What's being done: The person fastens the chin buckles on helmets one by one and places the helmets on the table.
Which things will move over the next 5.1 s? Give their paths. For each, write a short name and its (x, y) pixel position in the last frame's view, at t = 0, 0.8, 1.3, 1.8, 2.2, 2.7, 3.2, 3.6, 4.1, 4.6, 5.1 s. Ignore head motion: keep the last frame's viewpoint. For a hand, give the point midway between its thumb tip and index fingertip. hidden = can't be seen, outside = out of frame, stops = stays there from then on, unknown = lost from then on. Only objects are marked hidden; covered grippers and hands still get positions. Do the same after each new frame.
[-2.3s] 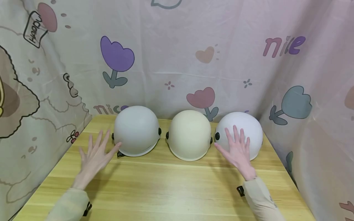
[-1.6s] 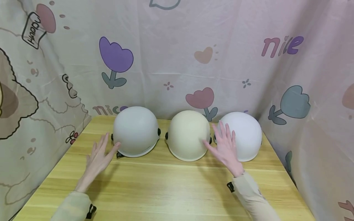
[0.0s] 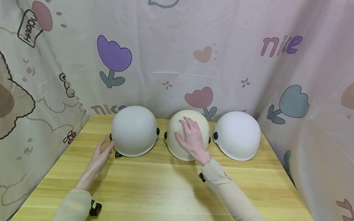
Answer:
light grey helmet with black chin strap: (134, 131) (134, 131) (134, 131) (134, 131) (134, 131) (134, 131) (132, 131) stops
left hand: (102, 142) (104, 143) (104, 142) (110, 135) (110, 134) (111, 133) (108, 132) (105, 132) (102, 129) (101, 126) (106, 120)
right hand: (174, 127) (155, 129) (145, 131) (141, 131) (140, 130) (138, 129) (138, 128) (137, 128) (139, 127) (140, 124) (142, 122)

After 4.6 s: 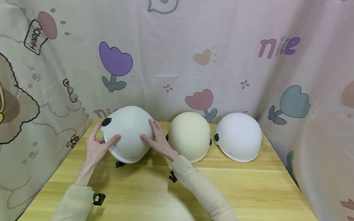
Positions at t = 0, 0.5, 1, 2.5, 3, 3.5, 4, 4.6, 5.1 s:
light grey helmet with black chin strap: (128, 134) (131, 134) (133, 136) (135, 138) (134, 138) (133, 138) (132, 138) (131, 139) (132, 141)
left hand: (103, 128) (108, 123) (115, 124) (113, 136) (110, 137) (110, 140) (107, 142) (102, 139) (101, 137)
right hand: (141, 126) (143, 124) (144, 124) (141, 125) (140, 123) (143, 123) (147, 126) (151, 133) (151, 138)

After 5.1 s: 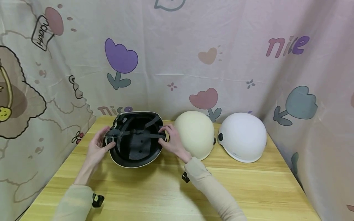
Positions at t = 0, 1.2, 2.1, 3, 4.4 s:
right hand: (155, 136) (148, 131) (140, 129) (130, 132) (131, 130)

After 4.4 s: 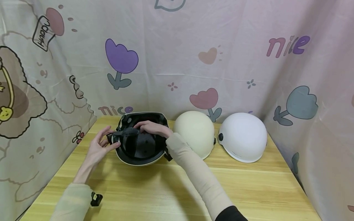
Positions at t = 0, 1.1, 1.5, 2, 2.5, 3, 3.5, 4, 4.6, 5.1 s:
right hand: (131, 130) (132, 129) (134, 135) (134, 134) (139, 135) (140, 133) (141, 132) (153, 117) (159, 119) (155, 126)

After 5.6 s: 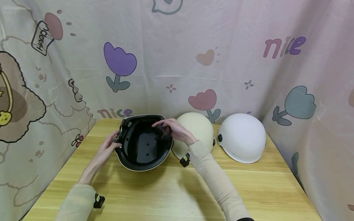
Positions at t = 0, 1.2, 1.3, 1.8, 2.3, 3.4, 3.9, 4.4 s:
left hand: (113, 137) (114, 139) (114, 139) (113, 137) (109, 131) (124, 135) (130, 138) (131, 138)

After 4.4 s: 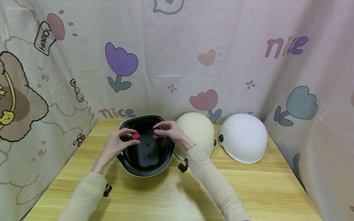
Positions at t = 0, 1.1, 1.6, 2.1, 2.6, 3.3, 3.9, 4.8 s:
right hand: (150, 131) (149, 133) (146, 134) (146, 135) (141, 137) (142, 137) (146, 135) (150, 135)

